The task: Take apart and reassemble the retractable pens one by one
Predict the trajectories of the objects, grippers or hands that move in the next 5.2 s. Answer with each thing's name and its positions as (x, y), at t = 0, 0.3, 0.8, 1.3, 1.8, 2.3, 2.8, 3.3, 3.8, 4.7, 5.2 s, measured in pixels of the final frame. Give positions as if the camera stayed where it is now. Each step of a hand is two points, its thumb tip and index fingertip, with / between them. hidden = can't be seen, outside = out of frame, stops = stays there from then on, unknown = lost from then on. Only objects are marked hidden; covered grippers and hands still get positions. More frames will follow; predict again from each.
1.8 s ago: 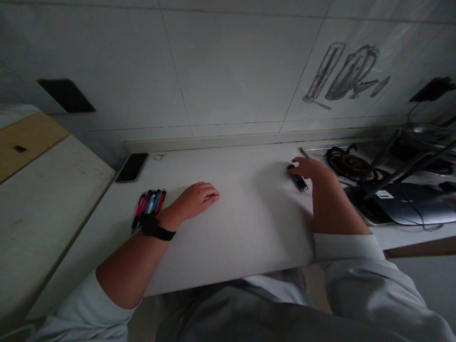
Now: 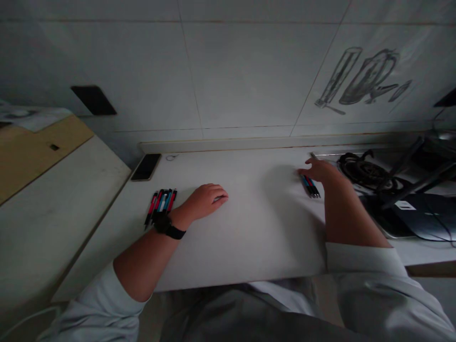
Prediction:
red pen barrel: hidden hidden hidden (182, 201) (227, 196) (235, 187) stops
black pen grip section: hidden hidden hidden (171, 213) (196, 200) (221, 186) stops
left hand: (227, 198)/(227, 200) (207, 180)/(206, 182) (174, 194)/(168, 194) (187, 201)/(180, 204) (226, 198)/(227, 196) (222, 189)/(221, 187) stops
right hand: (298, 170)/(306, 164) (275, 170)/(277, 163) (247, 192)/(248, 190) (247, 192)/(248, 189) (235, 195)/(233, 197) (238, 188)/(237, 192) (238, 189)/(235, 192) (238, 191)/(235, 192) (239, 190)/(236, 190) stops

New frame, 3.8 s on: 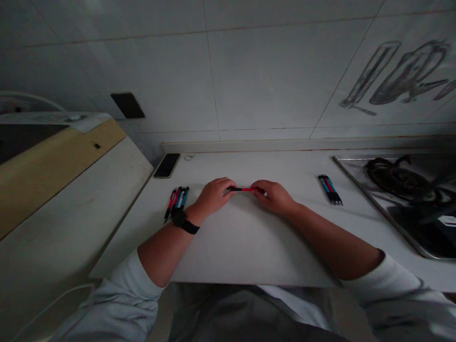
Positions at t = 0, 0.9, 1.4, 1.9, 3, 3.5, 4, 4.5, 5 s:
red pen barrel: (250, 190) (252, 188) (253, 188) (253, 188) (251, 191) (252, 189) (272, 179) (278, 182) (282, 178)
right hand: (254, 192)/(250, 192) (255, 190)/(251, 190) (255, 191)/(251, 190) (255, 191)/(252, 191) (253, 195)/(249, 193) (255, 193)/(251, 192) (272, 181)/(268, 181) (277, 183)/(275, 183) (283, 178)/(280, 178)

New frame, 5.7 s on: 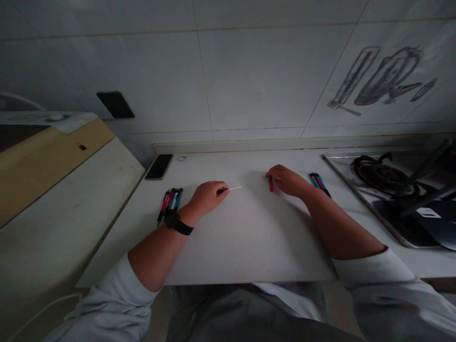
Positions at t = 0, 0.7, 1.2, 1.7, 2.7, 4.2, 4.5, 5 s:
white ink refill: (234, 188) (234, 189) (238, 190) (242, 184) (251, 183) (250, 176) stops
left hand: (227, 191)/(229, 192) (227, 191)/(229, 192) (233, 195)/(234, 190) (229, 190)/(230, 190) (230, 194)/(230, 194) (226, 192)/(224, 189) (224, 190)/(227, 188) (223, 188)/(227, 181)
right hand: (277, 181)/(266, 179) (268, 188)/(264, 177) (245, 193)/(244, 196) (251, 184)/(249, 186) (250, 172)/(253, 173) (247, 181)/(243, 182) (243, 181)/(240, 184) (231, 186)/(231, 187)

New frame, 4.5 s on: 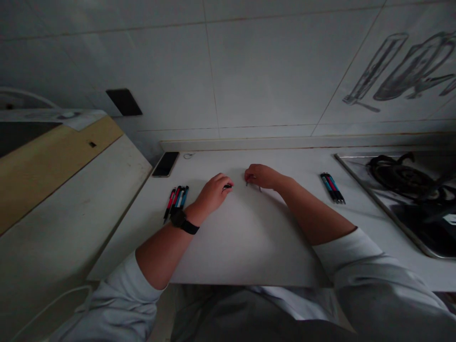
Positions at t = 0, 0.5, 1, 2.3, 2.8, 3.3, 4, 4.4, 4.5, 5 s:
black pen grip section: (228, 186) (230, 185) (242, 185) (244, 180) (243, 175) (230, 185) (229, 181) stops
silver cone pen tip: hidden hidden (235, 185) (231, 181) hidden hidden hidden hidden hidden (216, 181)
left hand: (231, 189)/(233, 187) (230, 187)/(234, 180) (235, 187)/(236, 189) (230, 181)/(226, 192) (209, 182)/(205, 186) (215, 180)/(211, 185) (221, 182)/(216, 184) (222, 184)/(214, 187) (223, 185)/(214, 188) (242, 204)/(231, 208)
right hand: (250, 181)/(247, 183) (238, 185)/(237, 186) (248, 183)/(250, 192) (247, 184)/(246, 181) (247, 172)/(243, 172) (229, 180)/(229, 179) (229, 186)/(226, 176) (234, 185)/(230, 173) (236, 182)/(233, 172) (251, 206)/(257, 212)

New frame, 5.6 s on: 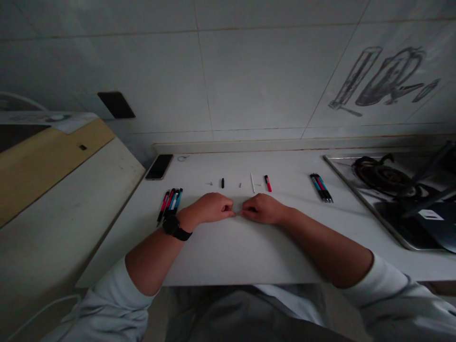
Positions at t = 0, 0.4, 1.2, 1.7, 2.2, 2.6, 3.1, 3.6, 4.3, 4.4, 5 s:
black pen grip section: (222, 182) (222, 182) (222, 182) (222, 182) (222, 182) (223, 185) (239, 186) (238, 192) stops
silver cone pen tip: (210, 183) (210, 183) (210, 183) hidden hidden hidden (223, 181) (228, 189) stops
left hand: (234, 215)/(225, 214) (233, 215)/(225, 214) (234, 215)/(225, 213) (213, 183)/(212, 178) (209, 186)/(214, 185) (213, 185)/(216, 186) (222, 184)/(223, 182) (230, 191)/(229, 191) stops
right hand: (243, 213)/(251, 217) (242, 213)/(250, 216) (242, 212)/(250, 216) (241, 204)/(243, 208) (231, 184)/(222, 180) (226, 185)/(223, 185) (239, 188)/(237, 186) (243, 193)/(237, 192) stops

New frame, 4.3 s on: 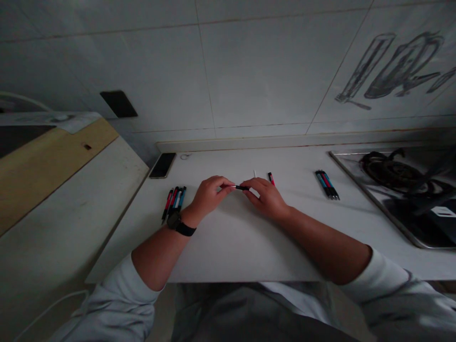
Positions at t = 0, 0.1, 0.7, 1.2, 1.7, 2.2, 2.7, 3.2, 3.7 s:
black pen grip section: (242, 188) (242, 188) (242, 188) (241, 188) (241, 188) (240, 187) (240, 190) (234, 184) (233, 186)
right hand: (245, 192)/(240, 188) (245, 192)/(240, 188) (245, 190)/(242, 189) (243, 192)/(242, 188) (245, 192)/(242, 187) (245, 190)/(243, 190) (244, 190)/(249, 197) (249, 184)/(243, 178) (248, 184)/(243, 184)

